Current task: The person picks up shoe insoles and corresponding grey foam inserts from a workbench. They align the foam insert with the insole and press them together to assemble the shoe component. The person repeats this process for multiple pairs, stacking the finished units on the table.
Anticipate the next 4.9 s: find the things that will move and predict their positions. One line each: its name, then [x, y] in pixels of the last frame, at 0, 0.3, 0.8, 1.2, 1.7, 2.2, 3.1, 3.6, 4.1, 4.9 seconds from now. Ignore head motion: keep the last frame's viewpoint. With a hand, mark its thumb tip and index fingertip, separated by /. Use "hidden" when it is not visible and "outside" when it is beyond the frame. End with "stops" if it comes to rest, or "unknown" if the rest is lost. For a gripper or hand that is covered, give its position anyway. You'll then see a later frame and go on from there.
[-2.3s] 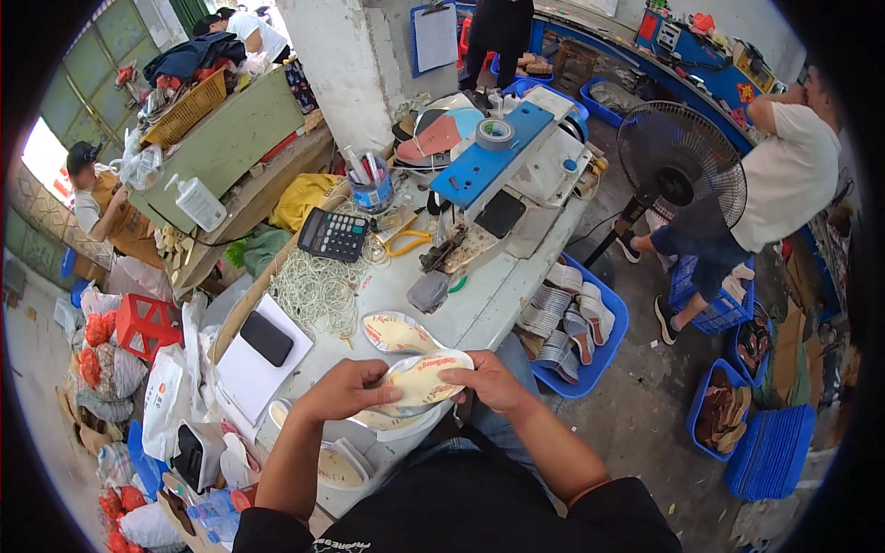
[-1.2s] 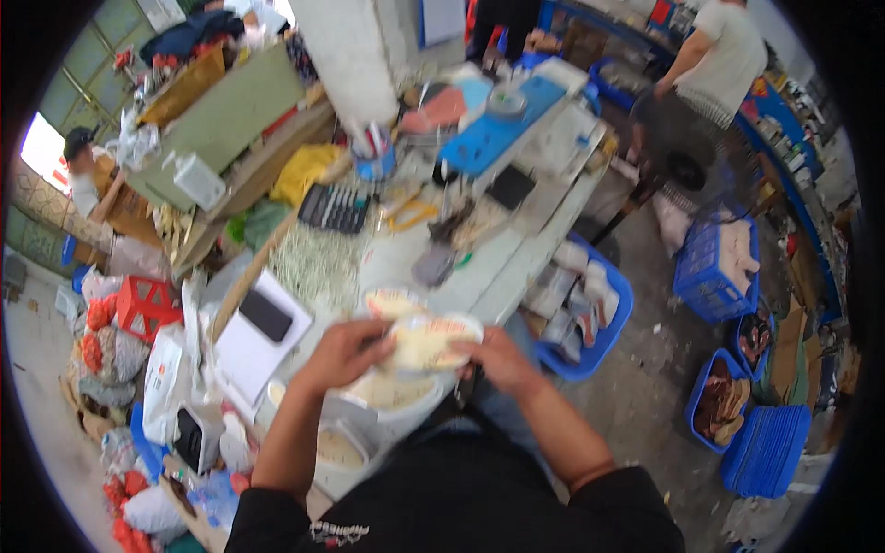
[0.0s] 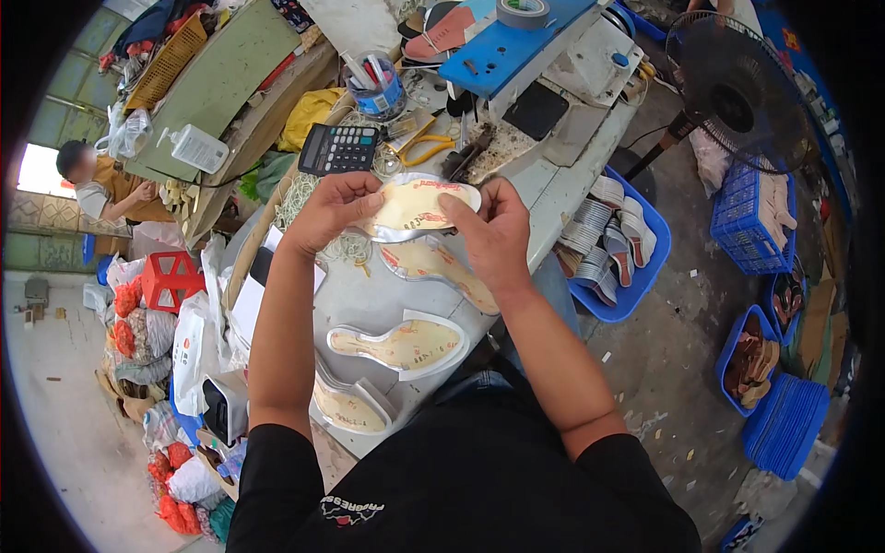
cream insole with silver-white edging: [412, 207] [404, 222] [423, 262] [450, 249] [429, 280] [425, 308] [425, 267] stops
cream insole with silver-white edging: [405, 346] [405, 346] [405, 346] [405, 346] [405, 346] [405, 346] [402, 351] [424, 361] [428, 323] [403, 299]
left hand: [381, 202]/[381, 203] [376, 221]/[381, 218] [410, 258]/[416, 250] [440, 235]/[447, 226] [430, 312]/[432, 283] [397, 326]/[402, 305] [379, 366]/[382, 339] [401, 370]/[407, 331] [404, 338]/[403, 319] [419, 350]/[424, 331]
right hand: [447, 201]/[476, 215] [439, 194]/[479, 215] [446, 194]/[479, 211] [476, 244]/[473, 272] [452, 282]/[446, 291] [440, 343]/[445, 299] [431, 340]/[431, 313] [426, 319]/[431, 323] [448, 331]/[451, 298] [449, 359]/[473, 355]

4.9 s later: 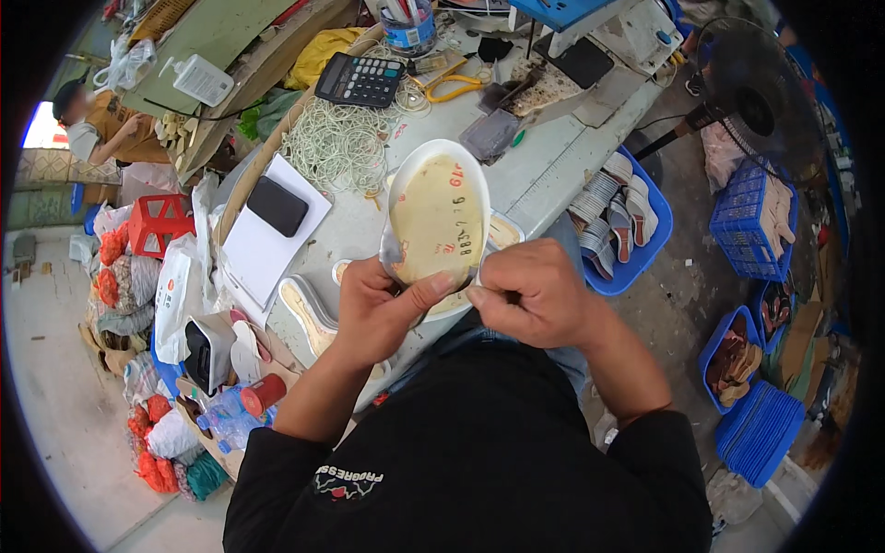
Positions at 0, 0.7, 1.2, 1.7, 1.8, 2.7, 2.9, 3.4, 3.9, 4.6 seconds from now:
cream insole with silver-white edging: [434, 221] [445, 243] [484, 159] [439, 137] [434, 144] [477, 168] [465, 159] [449, 228] [452, 201] [444, 206]
left hand: [443, 281]/[449, 262] [436, 256]/[458, 250] [450, 148]/[439, 142] [409, 127]/[406, 129] [405, 135]/[405, 136] [471, 142]/[477, 138] [456, 134]/[461, 134] [422, 259]/[422, 220] [452, 227]/[419, 173] [380, 267]/[376, 256]
right hand: [477, 293]/[503, 292] [469, 256]/[459, 247] [521, 165]/[506, 159] [475, 129]/[508, 152] [472, 126]/[509, 150] [500, 180]/[494, 212] [488, 174]/[475, 208] [487, 254]/[490, 228] [477, 246]/[487, 227] [482, 244]/[487, 211]

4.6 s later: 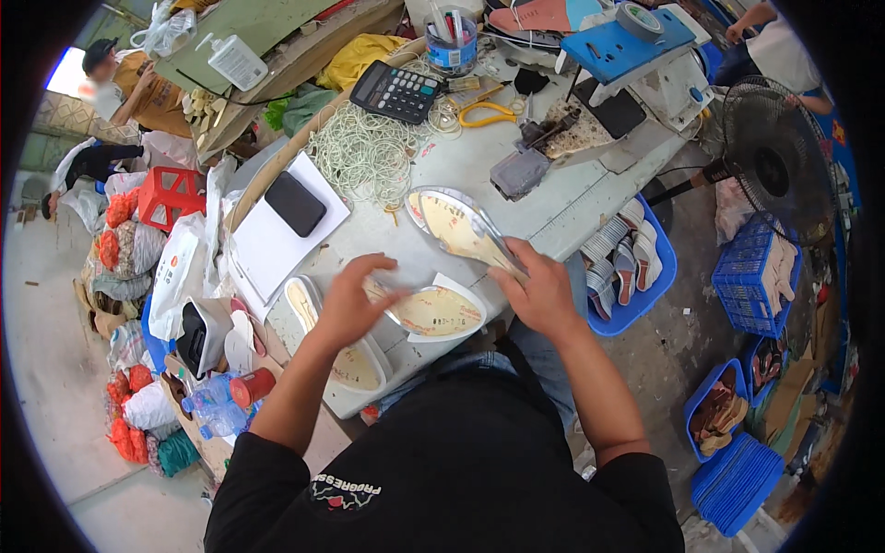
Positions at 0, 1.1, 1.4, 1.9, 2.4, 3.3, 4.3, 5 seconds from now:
cream insole with silver-white edging: [433, 310] [429, 305] [460, 323] [462, 326] [458, 285] [477, 258] [520, 182] [464, 185]
left hand: [391, 280]/[388, 268] [387, 317]/[400, 286] [420, 323]/[427, 291] [435, 325]/[446, 290] [448, 296]/[462, 278] [470, 304]/[472, 284] [481, 166]/[469, 165] [430, 170]/[434, 171]
right hand: [494, 273]/[503, 241] [460, 300]/[469, 275] [462, 291]/[459, 290] [475, 307]/[477, 296] [472, 284]/[461, 271] [486, 327]/[506, 326] [548, 201]/[531, 201] [507, 155]/[536, 186]

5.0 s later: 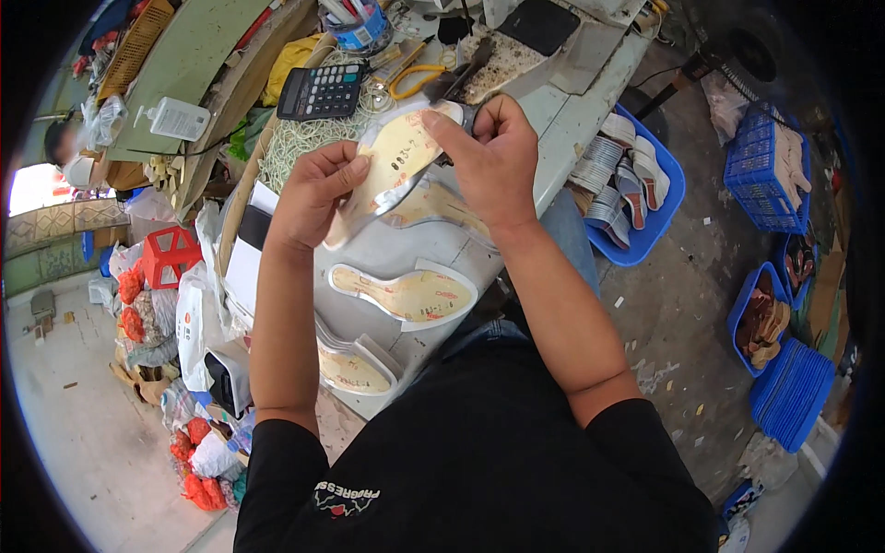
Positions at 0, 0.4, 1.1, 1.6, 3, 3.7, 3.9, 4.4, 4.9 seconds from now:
cream insole with silver-white edging: [391, 169] [440, 195] [399, 203] [421, 204] [473, 230] stops
cream insole with silver-white edging: [411, 294] [411, 294] [411, 294] [417, 301] [430, 273] [393, 246] [392, 241] [435, 265] [434, 145]
left hand: [362, 163]/[370, 161] [424, 184]/[437, 175] [413, 225]/[410, 214] [381, 317]/[391, 281] [408, 295]/[396, 269] [415, 290]/[421, 267] [417, 283]/[422, 267] [418, 278]/[425, 272] [398, 130]/[391, 131]
right hand: [429, 120]/[477, 140] [460, 130]/[479, 152] [448, 270]/[459, 198] [473, 238]/[472, 191] [452, 293]/[455, 254] [452, 303]/[473, 301] [444, 307]/[457, 290] [467, 240]/[452, 242] [477, 145]/[464, 140]

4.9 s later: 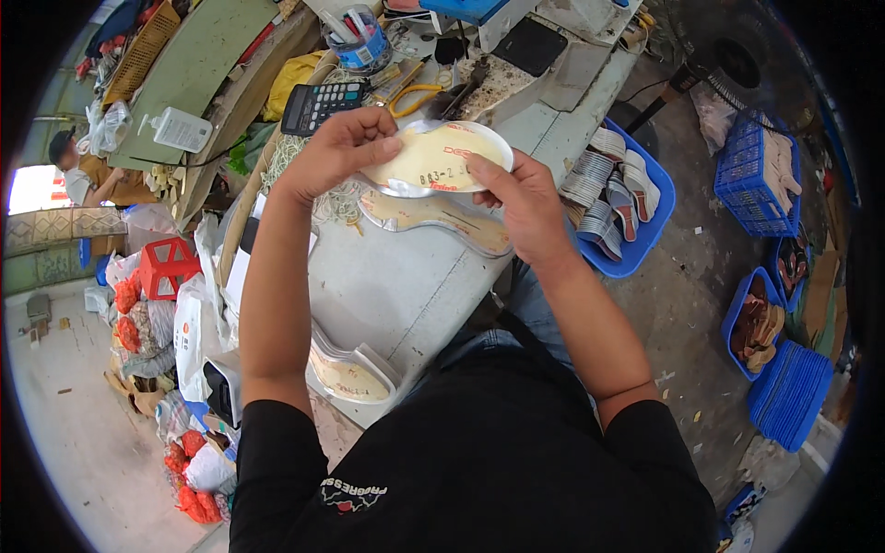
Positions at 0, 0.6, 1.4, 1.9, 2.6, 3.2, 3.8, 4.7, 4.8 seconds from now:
cream insole with silver-white edging: [433, 159] [397, 182] [426, 171] [409, 201] [399, 235] [414, 206] [375, 200] stops
cream insole with silver-white edging: [348, 376] [348, 376] [348, 376] [342, 373] [405, 325] [393, 332] [405, 330] [394, 297] [391, 291]
stack of silver-edged insoles: hidden hidden hidden [410, 217] [401, 242] [414, 213] [413, 217] hidden hidden
left hand: [399, 145]/[392, 146] [366, 179]/[373, 181] [421, 152]/[433, 156] [321, 373]/[340, 341] [379, 344]/[373, 315] [366, 353]/[357, 323] [405, 322]/[406, 287] [411, 286]/[428, 263] [407, 282]/[426, 261]
right hand: [473, 160]/[461, 155] [429, 138]/[469, 161] [459, 194]/[464, 215] [461, 232]/[462, 185] [437, 274]/[437, 231] [445, 239]/[459, 182] [425, 269]/[427, 274] [440, 265]/[430, 266] [448, 271]/[442, 280]

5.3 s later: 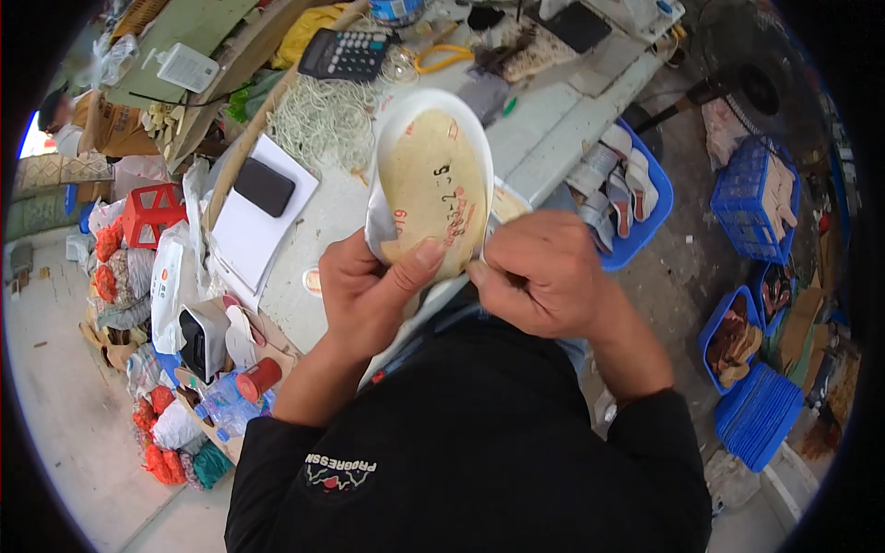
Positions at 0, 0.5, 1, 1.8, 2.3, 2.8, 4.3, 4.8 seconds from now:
cream insole with silver-white edging: [430, 194] [455, 207] [479, 142] [429, 123] [490, 131] [442, 159] [410, 241] [425, 154]
cream insole with silver-white edging: [314, 281] [314, 281] [314, 281] [314, 281] [314, 281] [314, 281] [314, 281] [388, 283]
left hand: [431, 245]/[433, 215] [422, 207]/[445, 194] [431, 136]/[427, 126] [388, 118]/[389, 126] [458, 134]/[466, 128] [435, 160]/[441, 148] [362, 209]/[379, 193] [363, 312]/[364, 265]
right hand: [483, 270]/[507, 268] [470, 224]/[469, 218] [505, 146]/[490, 140] [460, 93]/[503, 127] [493, 132]/[501, 166] [475, 175]/[460, 186] [456, 278]/[460, 201] [482, 206]/[478, 154]

